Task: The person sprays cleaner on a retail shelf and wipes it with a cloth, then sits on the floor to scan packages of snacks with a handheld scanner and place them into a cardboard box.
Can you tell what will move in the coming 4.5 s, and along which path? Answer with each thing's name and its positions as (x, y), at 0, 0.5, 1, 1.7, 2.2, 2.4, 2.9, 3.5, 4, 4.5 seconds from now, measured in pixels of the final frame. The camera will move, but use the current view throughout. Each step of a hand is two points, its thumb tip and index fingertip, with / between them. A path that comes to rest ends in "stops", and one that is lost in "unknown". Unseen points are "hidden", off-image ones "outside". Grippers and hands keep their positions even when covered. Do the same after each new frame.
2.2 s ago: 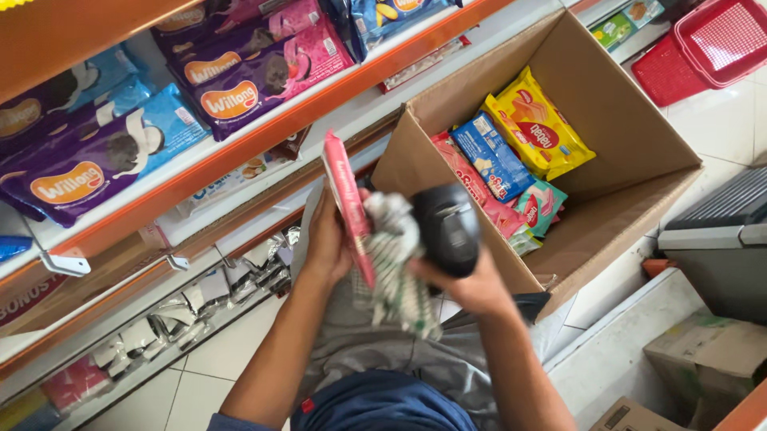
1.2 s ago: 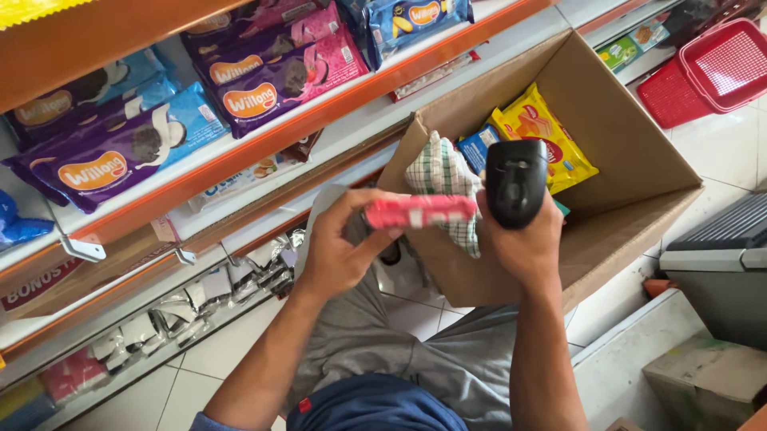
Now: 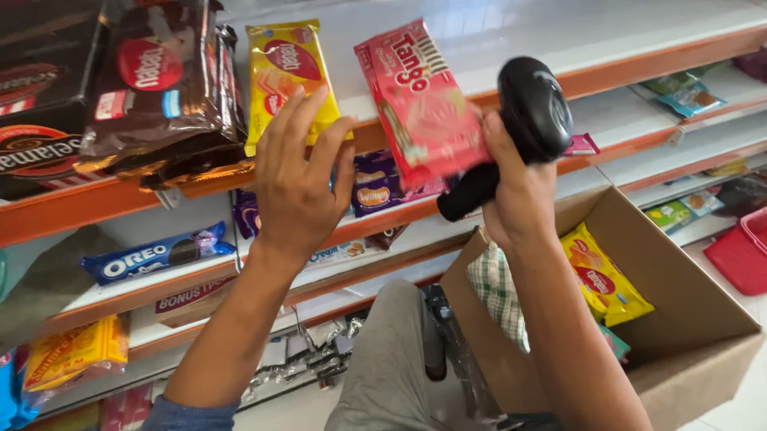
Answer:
black handheld barcode scanner: (531, 114) (446, 94) (450, 99) (620, 224) (552, 281) (527, 300) (510, 299) (523, 287) (568, 253) (553, 279)
pink Tango wafer pack: (419, 105) (362, 71) (364, 84) (364, 84) hidden hidden hidden hidden hidden hidden
pink Tango wafer pack: (517, 277) (517, 277) (517, 277) (517, 277) (517, 277) (517, 277) (517, 277) (512, 272) (557, 275) (569, 213)
left hand: (353, 148)/(353, 120) (348, 149)/(358, 111) (371, 153)/(366, 120) (568, 271)/(553, 264) (532, 287)/(506, 288) (533, 293)/(508, 294) (535, 294)/(510, 294) (536, 293)/(518, 293) (545, 280)/(527, 278) (549, 269)/(549, 234)
right hand: (491, 126)/(499, 108) (403, 123)/(413, 111) (411, 126)/(418, 118) (586, 233)/(589, 218) (544, 302)/(554, 293) (523, 322)/(532, 315) (512, 322)/(516, 304) (516, 307)/(521, 295) (555, 280)/(563, 254) (544, 291)/(575, 265)

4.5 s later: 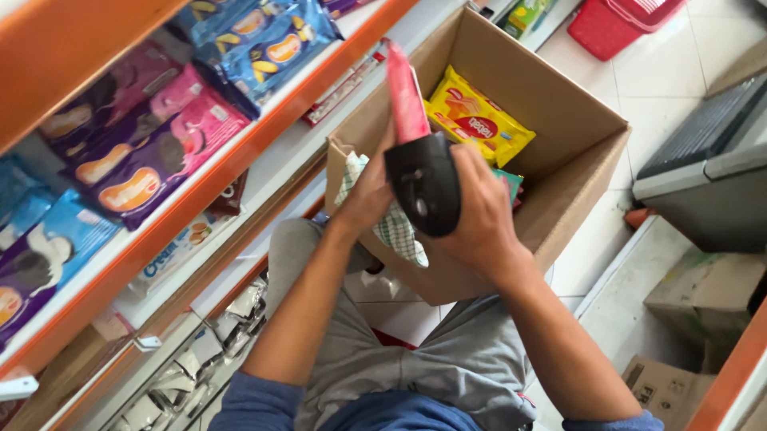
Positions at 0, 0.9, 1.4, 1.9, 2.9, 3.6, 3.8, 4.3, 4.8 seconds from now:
black handheld barcode scanner: (424, 183) (449, 165) (363, 289) (416, 231) (501, 188) (417, 182) (430, 199) (394, 254) (456, 191)
green and white checked cloth: (386, 221) (387, 184) (342, 278) (370, 254) (411, 208) (390, 216) stops
pink Tango wafer pack: (406, 102) (278, 270) (233, 249) (273, 269) (281, 268) (330, 264) (317, 269) (285, 267) (302, 284)
left hand: (419, 170)/(413, 120) (310, 232)/(334, 208) (271, 227)/(300, 190) (304, 236)/(312, 204) (290, 231)/(310, 216) (340, 235)/(332, 210) (346, 243)/(328, 211) (330, 251)/(293, 202) (320, 263)/(302, 238)
right hand: (420, 199)/(441, 159) (415, 202)/(424, 172) (361, 309)/(357, 270) (400, 267)/(404, 233) (439, 218)/(451, 193) (397, 213)/(413, 182) (403, 227)/(419, 194) (393, 298)/(396, 260) (420, 232)/(418, 199)

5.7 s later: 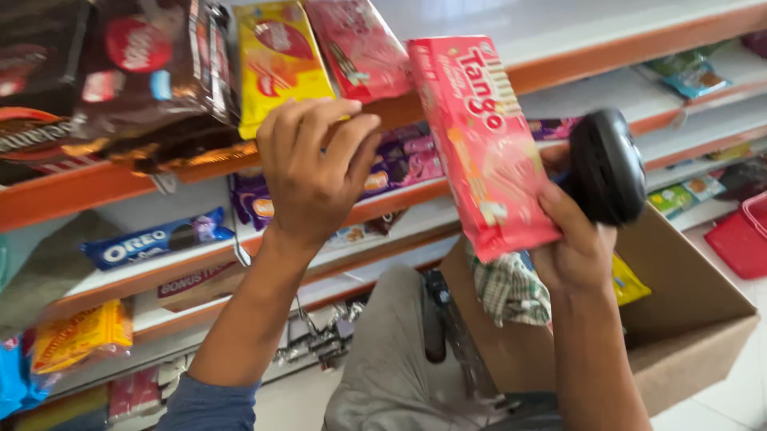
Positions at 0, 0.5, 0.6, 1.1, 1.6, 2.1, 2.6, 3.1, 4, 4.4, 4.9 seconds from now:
black handheld barcode scanner: (605, 168) (500, 69) (492, 71) (472, 62) (606, 186) (553, 251) (535, 276) (556, 242) (560, 260) (553, 266) (459, 341)
green and white checked cloth: (509, 287) (509, 287) (509, 287) (509, 287) (509, 287) (509, 287) (509, 287) (509, 287) (521, 267) (499, 262) (449, 292)
pink Tango wafer pack: (482, 146) (389, 56) (386, 54) (370, 56) (370, 56) hidden hidden hidden hidden hidden hidden
blue Tango wafer pack: (538, 260) (538, 260) (538, 260) (538, 260) (538, 260) (538, 260) (538, 260) (534, 232) (465, 264) (432, 276) (444, 243)
left hand: (381, 137)/(372, 125) (357, 114)/(360, 109) (358, 118)/(362, 114) (380, 128)/(364, 121) (516, 234)/(514, 222) (528, 281)/(499, 282) (528, 286)/(503, 285) (532, 278)/(520, 277) (449, 278)/(474, 239) (414, 268)/(445, 264) (420, 253)/(460, 259)
right hand: (546, 196)/(555, 154) (448, 102)/(466, 62) (435, 100)/(458, 65) (420, 83)/(436, 77) (562, 193)/(575, 176) (543, 271)/(560, 253) (530, 303)/(551, 278) (552, 268)/(570, 247) (524, 283)/(539, 267) (528, 292)/(544, 271) (442, 347)/(454, 327)

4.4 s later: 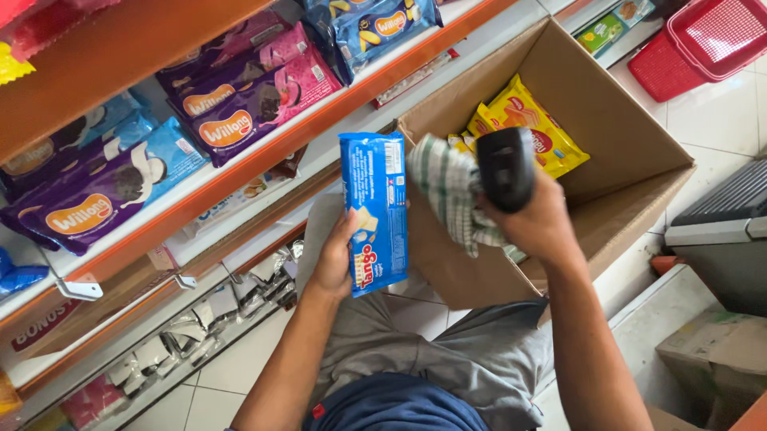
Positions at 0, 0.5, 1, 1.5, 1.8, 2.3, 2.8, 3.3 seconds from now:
black handheld barcode scanner: (505, 169) (418, 277) (539, 199) (453, 234) (519, 160) (455, 169) (468, 231) (462, 223)
green and white checked cloth: (451, 194) (396, 244) (474, 193) (418, 226) (439, 142) (412, 161) (415, 139) (415, 139)
blue Tango wafer pack: (375, 212) (380, 171) (401, 214) (380, 212) (360, 224) (387, 227) (393, 214) (394, 215)
left hand: (352, 210)/(387, 192) (353, 191)/(402, 184) (391, 217)/(395, 198) (360, 204)/(395, 196) (344, 211)/(376, 186) (374, 217)/(383, 196) (388, 216)/(376, 183) (391, 219)/(373, 176)
right hand: (482, 203)/(495, 175) (402, 288)/(410, 264) (492, 226)/(500, 198) (420, 257)/(431, 236) (476, 181)/(494, 156) (436, 200)/(452, 162) (457, 274)/(464, 233) (448, 267)/(456, 231)

